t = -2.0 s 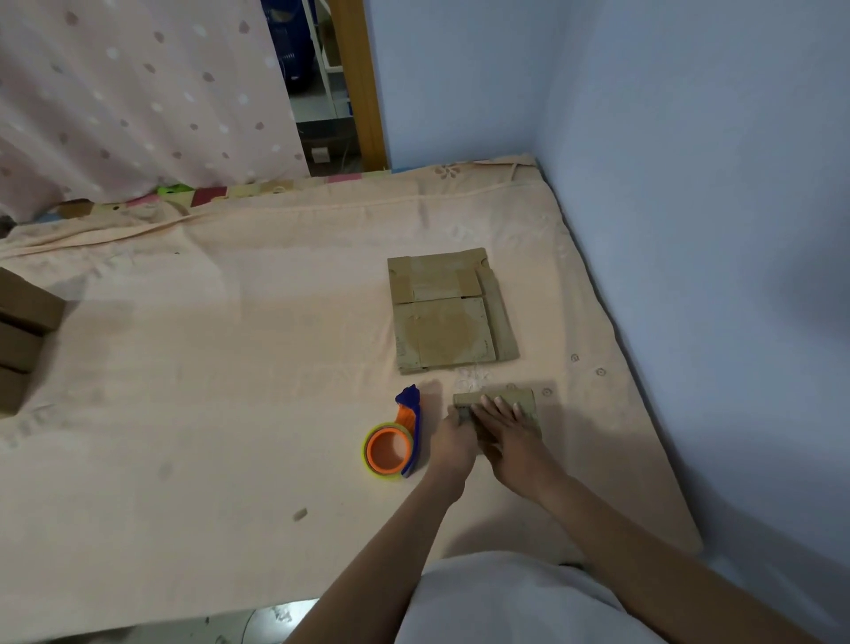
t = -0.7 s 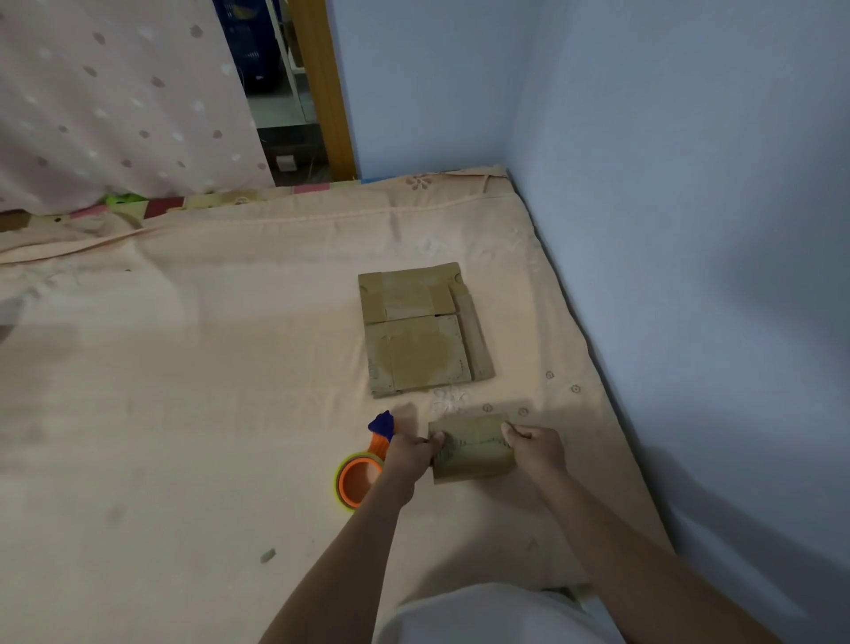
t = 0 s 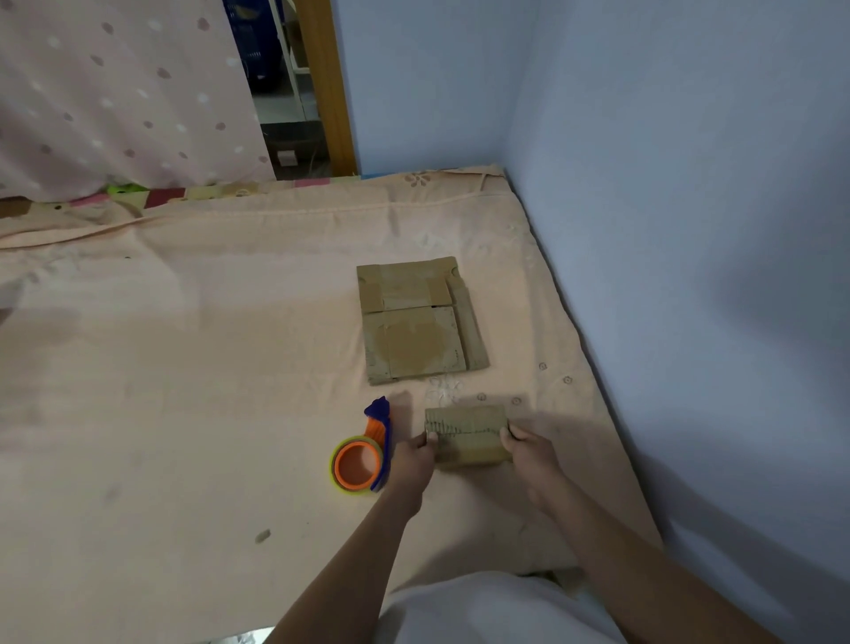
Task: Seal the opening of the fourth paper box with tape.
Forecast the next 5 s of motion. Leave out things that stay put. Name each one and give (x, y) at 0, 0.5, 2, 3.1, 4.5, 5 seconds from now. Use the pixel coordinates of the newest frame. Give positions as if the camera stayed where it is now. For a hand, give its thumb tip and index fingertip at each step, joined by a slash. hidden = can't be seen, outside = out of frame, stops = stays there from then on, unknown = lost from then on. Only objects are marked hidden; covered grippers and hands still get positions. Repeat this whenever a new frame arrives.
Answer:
small brown cardboard box: (467, 436) (465, 436) (454, 430) (478, 435) (490, 427) (490, 427)
orange and blue tape dispenser: (365, 449) (365, 449) (365, 445) (435, 433) (444, 447) (470, 473)
left hand: (435, 435)/(445, 441) (442, 431)/(443, 443) (383, 467)/(378, 472) (433, 469)/(419, 439) (420, 482)/(428, 430) (451, 510)/(469, 458)
right hand: (498, 433)/(502, 426) (462, 395)/(469, 419) (465, 424)/(489, 404) (487, 423)/(490, 416) (495, 441)/(490, 440) (516, 463)/(511, 459)

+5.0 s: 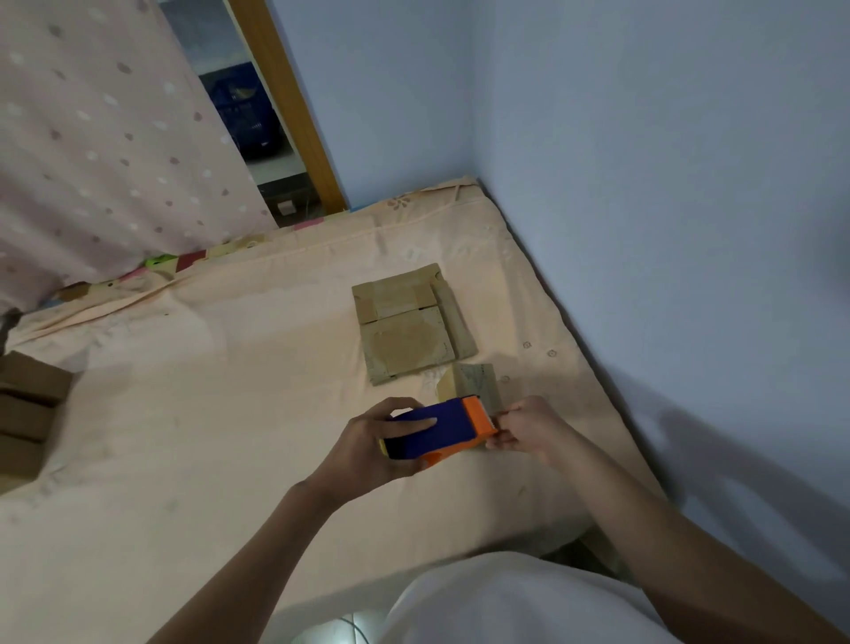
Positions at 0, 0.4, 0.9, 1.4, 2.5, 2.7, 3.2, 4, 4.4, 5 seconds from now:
small brown cardboard box: (470, 398) (470, 398) (470, 398) (470, 398) (470, 398) (470, 398) (470, 398) (470, 398) (450, 404) (450, 408)
orange and blue tape dispenser: (438, 430) (435, 434) (424, 422) (422, 405) (443, 405) (442, 408) (420, 416) (399, 426) stops
left hand: (425, 461)/(434, 416) (425, 461)/(429, 413) (404, 450)/(420, 412) (402, 428)/(422, 397) (421, 428)/(446, 399) (420, 430)/(444, 402) (392, 437)/(418, 410) (372, 451)/(396, 425) stops
right hand: (490, 423)/(487, 421) (489, 426)/(485, 421) (499, 415)/(499, 421) (516, 421)/(517, 426) (512, 426)/(516, 428) (512, 427)/(515, 429) (503, 427)/(502, 431) (484, 422)/(498, 427) (460, 422)/(476, 418) (457, 426)/(436, 374)

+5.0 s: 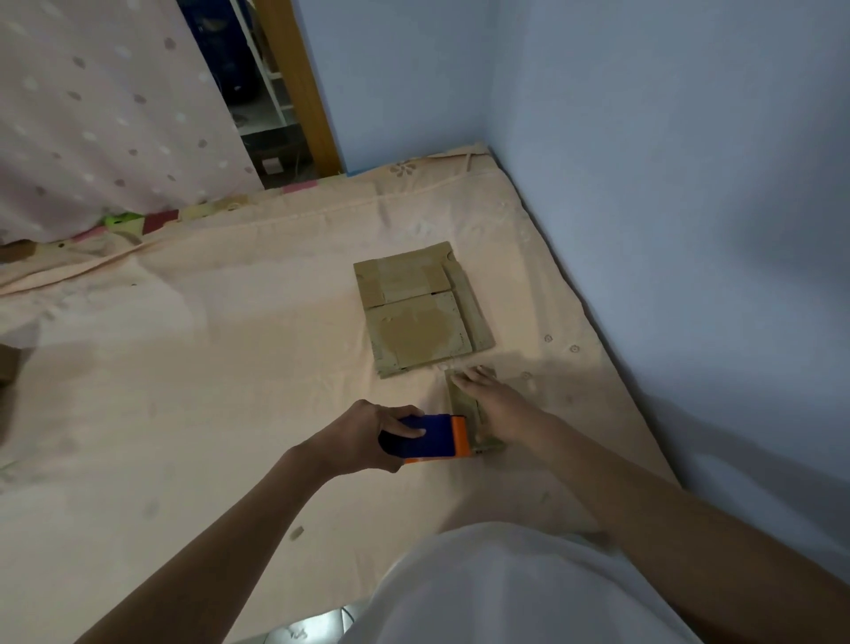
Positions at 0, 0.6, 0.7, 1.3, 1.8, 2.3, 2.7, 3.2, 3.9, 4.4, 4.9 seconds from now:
orange and blue tape dispenser: (425, 437) (420, 437) (420, 437) (396, 441) (403, 439) (372, 401) (374, 436) stops
left hand: (397, 460)/(423, 433) (396, 466)/(421, 436) (396, 465)/(422, 434) (368, 471)/(393, 438) (394, 450)/(403, 438) (380, 416)/(377, 408) (384, 482)/(401, 453) (446, 446)/(448, 446) (461, 443)/(450, 451) (441, 438)/(453, 452) (441, 439)/(455, 407)
right hand: (480, 428)/(458, 369) (468, 432)/(445, 381) (470, 430)/(446, 382) (469, 433)/(444, 383) (467, 432)/(445, 383) (466, 430)/(445, 381) (467, 431)/(445, 379) (468, 432)/(444, 380) (468, 433)/(443, 379) (468, 431)/(443, 381) (483, 398)/(460, 367)

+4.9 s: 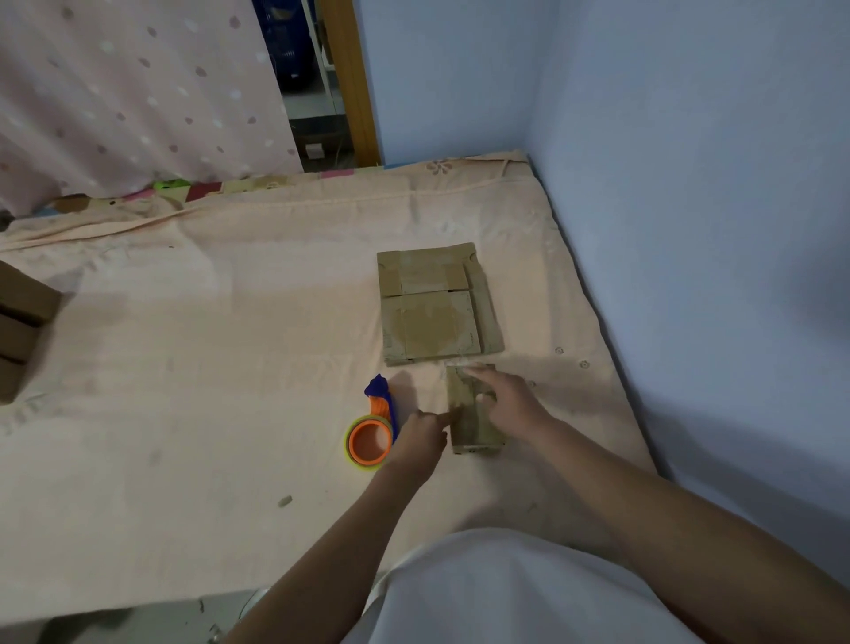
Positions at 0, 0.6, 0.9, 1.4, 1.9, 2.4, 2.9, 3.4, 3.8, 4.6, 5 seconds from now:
small brown cardboard box: (474, 409) (476, 408) (476, 407) (475, 407) (475, 406) (475, 407) (475, 404) (475, 405) (471, 406) (476, 423) (480, 429)
left hand: (437, 432)/(455, 404) (454, 440)/(457, 402) (453, 442)/(455, 404) (459, 436)/(455, 406) (467, 440)/(457, 405) (465, 438)/(457, 401) (478, 439)/(460, 410) (464, 440)/(459, 405) (466, 426)/(460, 406) (448, 395)/(452, 372) (449, 424)/(440, 404)
right hand: (484, 399)/(466, 366) (517, 438)/(495, 407) (503, 444)/(499, 404) (512, 435)/(501, 408) (489, 442)/(493, 406) (502, 440)/(492, 408) (486, 442)/(493, 414) (486, 421)/(489, 407) (502, 443)/(512, 409) (507, 438)/(503, 442) (493, 416)/(499, 410)

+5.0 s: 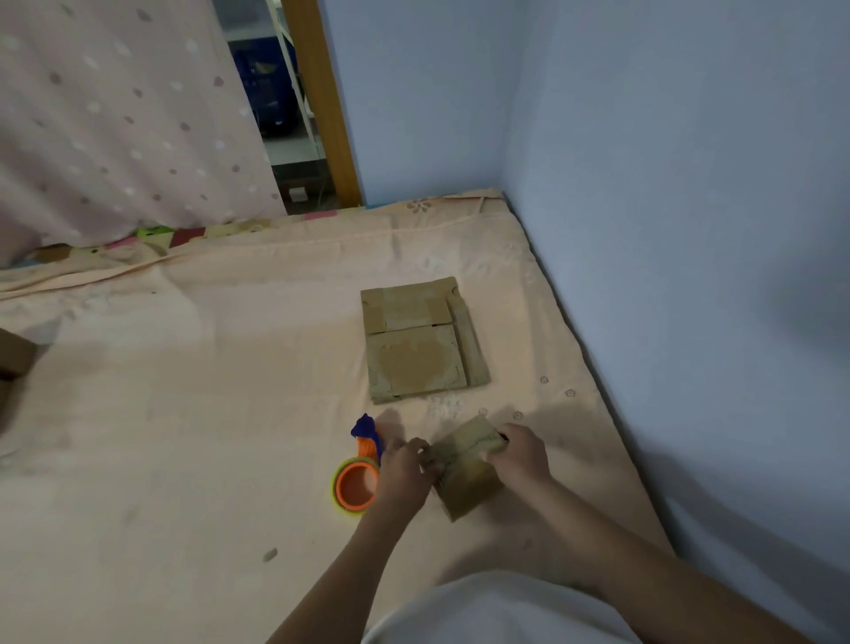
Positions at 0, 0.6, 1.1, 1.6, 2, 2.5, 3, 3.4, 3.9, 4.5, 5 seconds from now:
small brown cardboard box: (469, 466) (473, 465) (468, 453) (464, 453) (462, 453) (453, 454) stops
orange and blue tape dispenser: (360, 467) (360, 467) (360, 467) (360, 457) (359, 456) (358, 444) (358, 447) (374, 455) (388, 460) (413, 450) (399, 460)
left hand: (437, 462)/(428, 441) (458, 487)/(451, 445) (449, 463)/(441, 445) (389, 460)/(383, 460) (365, 478)/(370, 481) (373, 473)/(347, 446) (360, 473)/(339, 433) (369, 486)/(356, 433) (377, 494)/(376, 426) (400, 482)/(398, 427) (384, 486)/(391, 436)
right hand: (481, 451)/(486, 445) (483, 470)/(485, 476) (478, 459)/(487, 441) (460, 462)/(459, 411) (456, 457)/(455, 410) (451, 456)/(447, 416) (448, 414)/(440, 408) (429, 419)/(422, 427) (439, 430)/(431, 424) (458, 438)/(448, 427) (452, 454)/(442, 441)

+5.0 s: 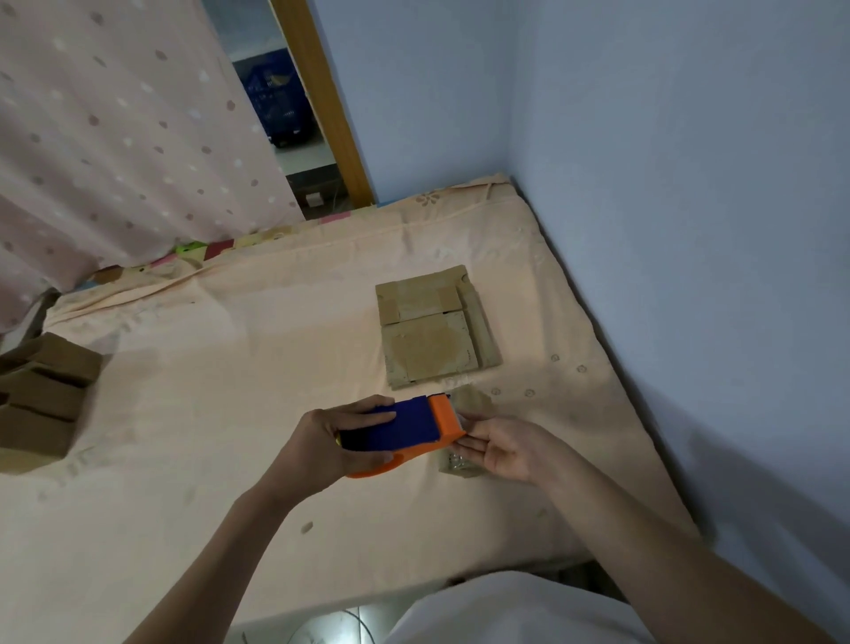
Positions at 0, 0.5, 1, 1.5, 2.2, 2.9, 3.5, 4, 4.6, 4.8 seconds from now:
orange and blue tape dispenser: (398, 432) (353, 426) (346, 428) (341, 438) (338, 438) (354, 452) (362, 474) (359, 471) (370, 475) (372, 476)
left hand: (388, 456)/(394, 412) (342, 445)/(349, 407) (336, 441)/(345, 408) (334, 449)/(343, 418) (329, 452)/(339, 420) (338, 479)/(351, 443) (344, 508)/(354, 471) (340, 502)/(356, 462) (349, 504)/(370, 467) (351, 504)/(372, 468)
right hand: (455, 427)/(447, 417) (417, 422)/(409, 416) (412, 440)/(404, 419) (408, 453)/(403, 429) (398, 441)/(394, 440) (432, 448)/(426, 445) (460, 453)/(464, 454) (473, 443)/(473, 443) (483, 452)/(490, 455) (485, 454)/(492, 458)

